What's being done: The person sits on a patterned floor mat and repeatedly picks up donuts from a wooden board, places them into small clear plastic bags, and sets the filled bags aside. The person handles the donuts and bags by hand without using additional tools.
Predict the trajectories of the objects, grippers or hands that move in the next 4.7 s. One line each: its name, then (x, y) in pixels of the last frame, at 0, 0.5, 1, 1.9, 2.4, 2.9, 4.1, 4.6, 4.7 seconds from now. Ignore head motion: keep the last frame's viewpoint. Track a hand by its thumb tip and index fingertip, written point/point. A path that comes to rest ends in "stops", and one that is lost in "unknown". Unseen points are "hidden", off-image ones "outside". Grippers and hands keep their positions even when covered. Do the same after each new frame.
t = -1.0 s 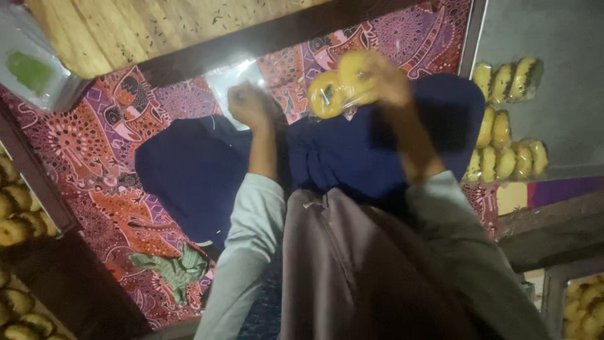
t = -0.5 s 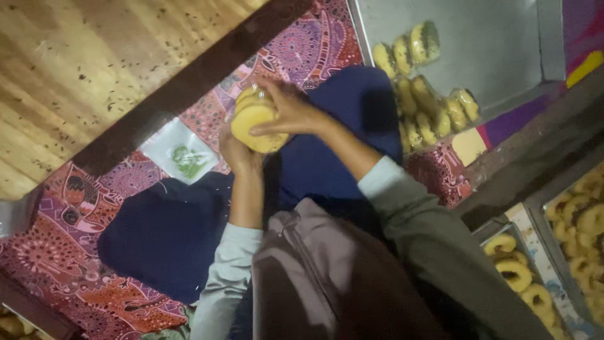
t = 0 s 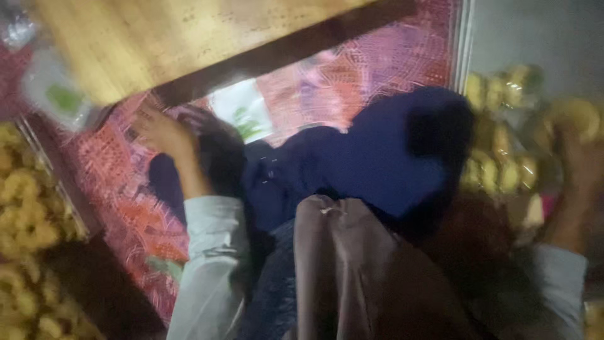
bunch of bagged donuts: (571, 123) (501, 161) stops
clear plastic bag with green logo: (241, 111) (231, 107) (195, 109) (183, 30) (167, 34) (170, 43) (169, 213) (154, 202) (170, 202)
donut with chocolate sprinkles and cream: hidden hidden hidden outside (201, 45) (144, 46) (161, 226) (144, 207) (162, 206)
left hand: (183, 112)/(153, 102) (216, 98)/(216, 94) (184, 110)/(140, 100) (154, 17)/(149, 10) (132, 38)/(141, 15) (227, 90)/(199, 81) (157, 230)/(145, 224) (165, 218)/(174, 220) (174, 219)/(181, 221)
right hand: (529, 110)/(548, 103) (375, 85)/(377, 78) (214, 103)/(211, 97) outside (225, 68)/outside (191, 78)/(177, 15) (205, 208)/(194, 188) (189, 176)/(196, 178) (202, 178)/(209, 178)

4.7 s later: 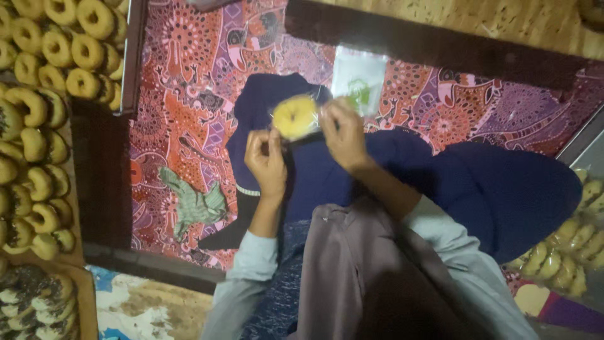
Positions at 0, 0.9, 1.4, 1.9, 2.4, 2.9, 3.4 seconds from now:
clear plastic bag with green logo: (297, 117) (436, 102) stops
donut with chocolate sprinkles and cream: (295, 116) (436, 102) stops
clear plastic bag with green logo: (359, 80) (373, 46) (480, 37) (482, 11) (486, 22) (459, 35) (306, 148)
donut with chocolate sprinkles and cream: outside outside outside (565, 11) (486, 34) (460, 24) (304, 156)
left hand: (277, 134)/(280, 141) (380, 60)/(374, 38) (458, 64)/(453, 40) outside outside (450, 102)/(459, 85) (284, 136)/(287, 130)
right hand: (328, 114)/(329, 118) (393, 47)/(394, 37) (465, 66)/(484, 25) unknown

